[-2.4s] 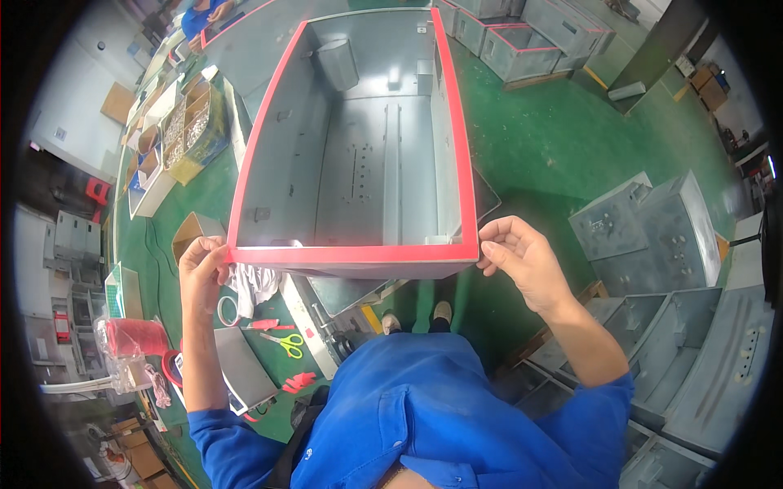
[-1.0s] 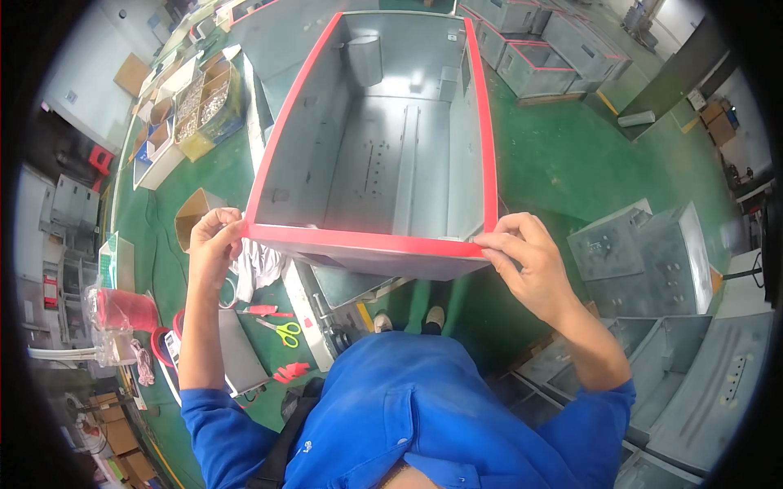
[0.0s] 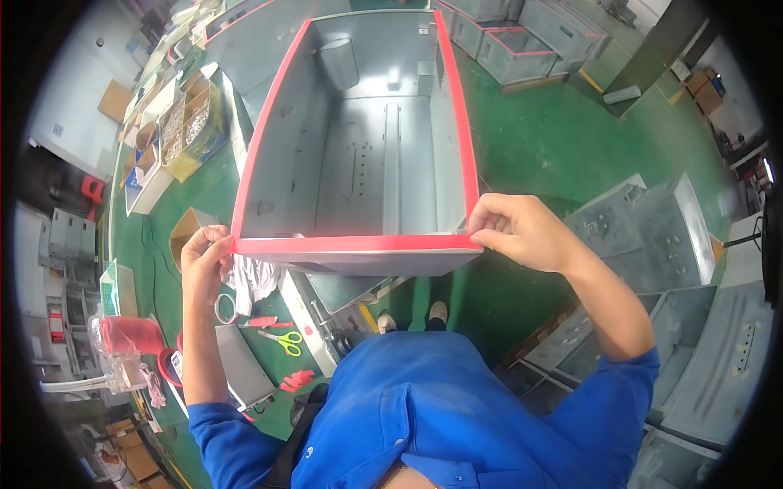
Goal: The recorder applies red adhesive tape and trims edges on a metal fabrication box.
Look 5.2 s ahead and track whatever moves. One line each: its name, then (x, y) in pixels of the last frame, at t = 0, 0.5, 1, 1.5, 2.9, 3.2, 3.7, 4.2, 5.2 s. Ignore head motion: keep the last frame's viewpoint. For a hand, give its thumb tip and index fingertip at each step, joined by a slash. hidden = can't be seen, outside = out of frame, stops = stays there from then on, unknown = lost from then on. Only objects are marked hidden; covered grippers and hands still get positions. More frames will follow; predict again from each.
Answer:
red tape strip: (355, 243) (355, 244) (355, 244) (355, 244) (348, 240) (344, 235) stops
left hand: (227, 239)/(222, 245) (226, 238)/(220, 246) (226, 238)/(220, 245) (227, 237)/(221, 244) (238, 234)/(237, 228) (241, 232)/(240, 231) (244, 233)/(243, 234) (247, 236)/(241, 236) (248, 240)/(241, 233)
right hand: (477, 238)/(479, 234) (479, 238)/(478, 233) (476, 237)/(478, 235) (477, 239)/(480, 235) (492, 230)/(500, 207) (490, 226)/(497, 203) (492, 227)/(496, 205) (485, 237)/(478, 227) (487, 237)/(482, 229)

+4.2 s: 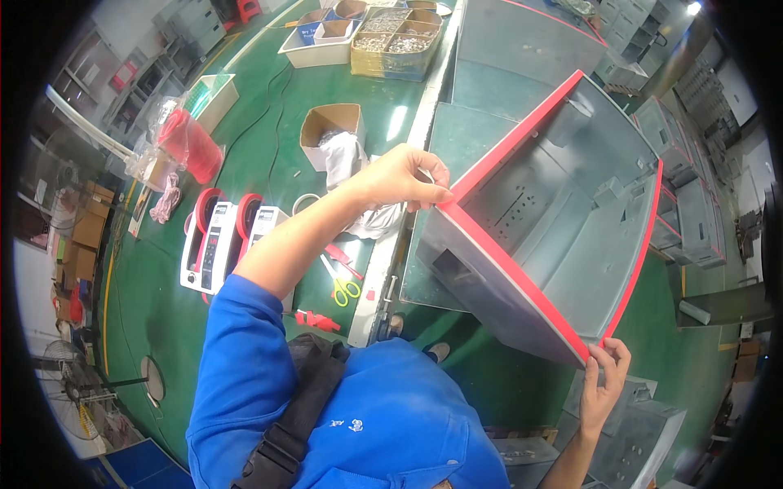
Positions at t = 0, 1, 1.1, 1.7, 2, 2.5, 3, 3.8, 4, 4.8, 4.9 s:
gray metal box: (553, 222) (553, 222) (553, 222) (553, 222) (554, 224) (580, 249) (579, 249) (585, 246) (585, 246) (588, 252) (592, 249)
red tape strip: (520, 278) (518, 277) (518, 278) (518, 282) (514, 279) (527, 290) (525, 290) (525, 290) (526, 288) (532, 302) (531, 307)
left hand: (445, 201)/(438, 195) (439, 203)/(438, 191) (437, 190)/(436, 173) (447, 193)/(452, 180) (426, 187)/(433, 172) (435, 240)/(440, 219) (410, 280)/(417, 261) (513, 316)/(540, 302) (512, 319)/(542, 304) (507, 318)/(533, 306) (503, 317)/(530, 304)
right hand: (591, 360)/(593, 350) (592, 360)/(592, 352) (592, 360)/(593, 351) (588, 363)/(594, 350) (575, 368)/(587, 350) (566, 289)/(544, 267) (541, 268)/(497, 279) (550, 272)/(501, 280) (552, 275)/(502, 286) (591, 351)/(597, 336) (583, 358)/(590, 342)

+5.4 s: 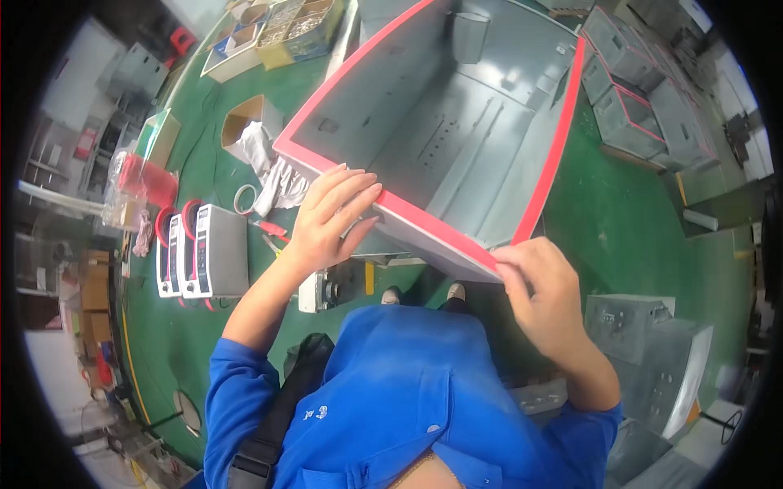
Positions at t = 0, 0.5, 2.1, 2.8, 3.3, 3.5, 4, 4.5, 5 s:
red tape strip: (389, 203) (385, 206) (397, 205) (401, 208) (401, 206) (402, 207) (404, 207) (384, 207) (384, 207)
left hand: (369, 220)/(379, 189) (370, 222)/(377, 190) (277, 128)/(293, 114) (276, 128)/(291, 115) (275, 129)/(291, 114) (275, 128)/(291, 114) (275, 129)/(290, 115) (274, 129)/(287, 116) (267, 135)/(267, 122)
right hand: (507, 269)/(503, 256) (504, 268)/(499, 257) (504, 263)/(504, 263) (507, 265)/(501, 263) (503, 264)/(503, 265) (503, 265)/(503, 264) (507, 269)/(505, 261) (507, 290)/(507, 261) (492, 290)/(490, 256)

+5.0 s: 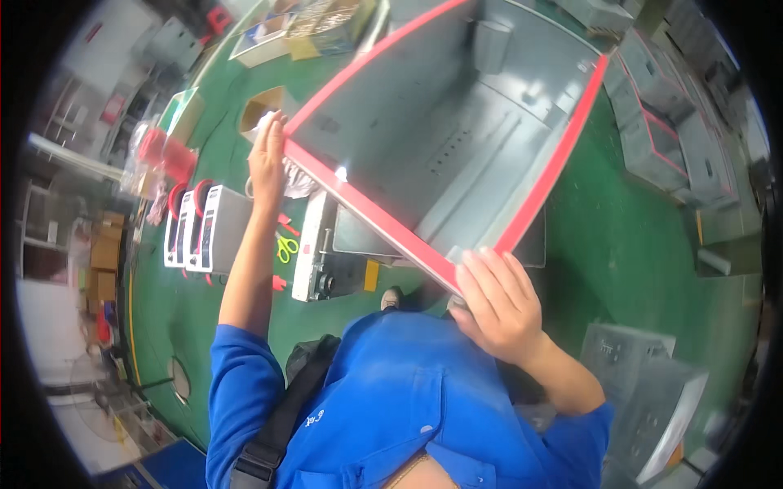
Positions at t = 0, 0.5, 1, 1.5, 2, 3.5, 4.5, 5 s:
gray metal box: (453, 147) (455, 143) (462, 137) (509, 130) stops
red tape strip: hidden hidden hidden hidden hidden hidden (573, 102) (620, 136)
left hand: (276, 127)/(279, 114) (449, 312)/(448, 261) (301, 183)/(299, 132) (387, 244)/(386, 208) (325, 296)/(323, 276) (498, 343)/(507, 330) (544, 152)/(542, 144) (589, 211)/(585, 192)
right hand: (464, 306)/(465, 272) (479, 303)/(480, 274) (479, 298)/(478, 274) (495, 300)/(481, 257) (310, 179)/(285, 132) (523, 341)/(523, 332) (579, 63)/(575, 59) (640, 97)/(637, 92)

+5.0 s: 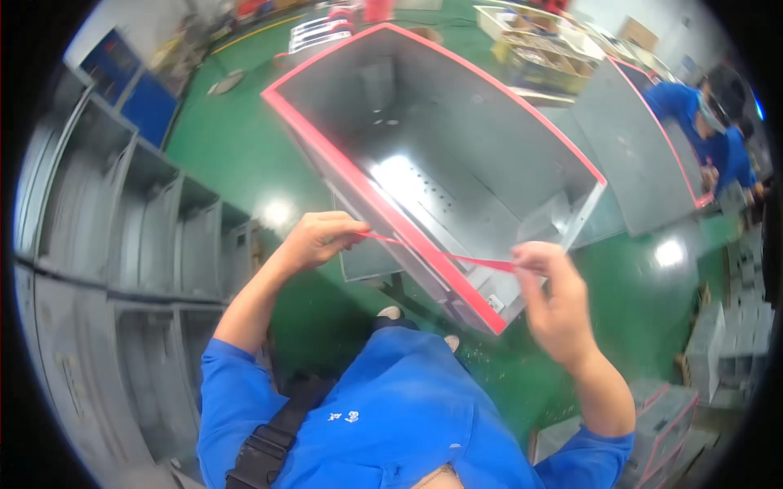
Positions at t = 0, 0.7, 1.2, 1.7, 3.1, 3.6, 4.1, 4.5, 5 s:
red tape strip: (447, 254) (473, 248) (528, 239) (548, 240) stops
left hand: (353, 243)/(367, 229) (355, 284)/(359, 281) (427, 309)/(421, 307) (460, 332)/(455, 335) (460, 339)/(455, 344) stops
right hand: (522, 272)/(525, 262) (594, 204)/(595, 201) (602, 173)/(602, 174) (596, 169)/(596, 167) (590, 177)/(586, 176) stops

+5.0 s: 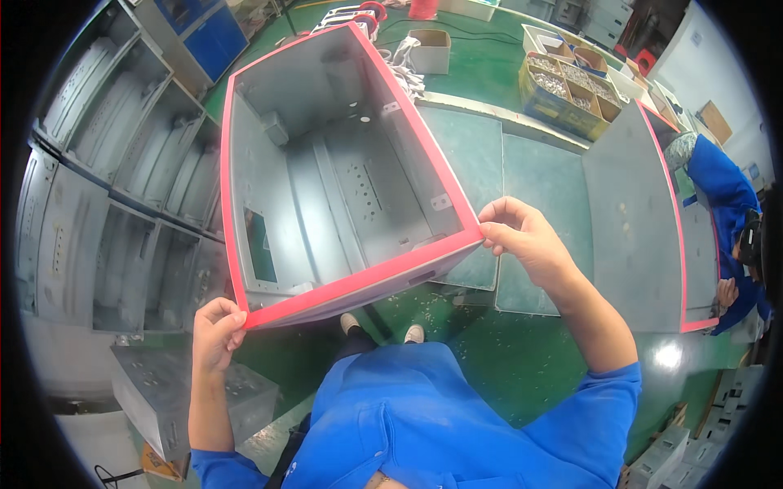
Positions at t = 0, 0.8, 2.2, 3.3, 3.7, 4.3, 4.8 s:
red tape strip: (365, 279) (352, 276) (355, 278) (378, 290) (356, 289) (361, 286) (362, 279)
left hand: (240, 314)/(237, 318) (252, 306)/(253, 307) (255, 313)/(252, 309) (272, 346)/(278, 327) (267, 343)/(275, 327) (260, 344)/(265, 323) (242, 342)/(257, 320)
right hand: (482, 227)/(481, 223) (497, 214)/(496, 213) (501, 212)/(498, 208) (509, 223)/(506, 222) (501, 233)/(499, 216) (486, 242)/(479, 236) (479, 229)/(478, 223)

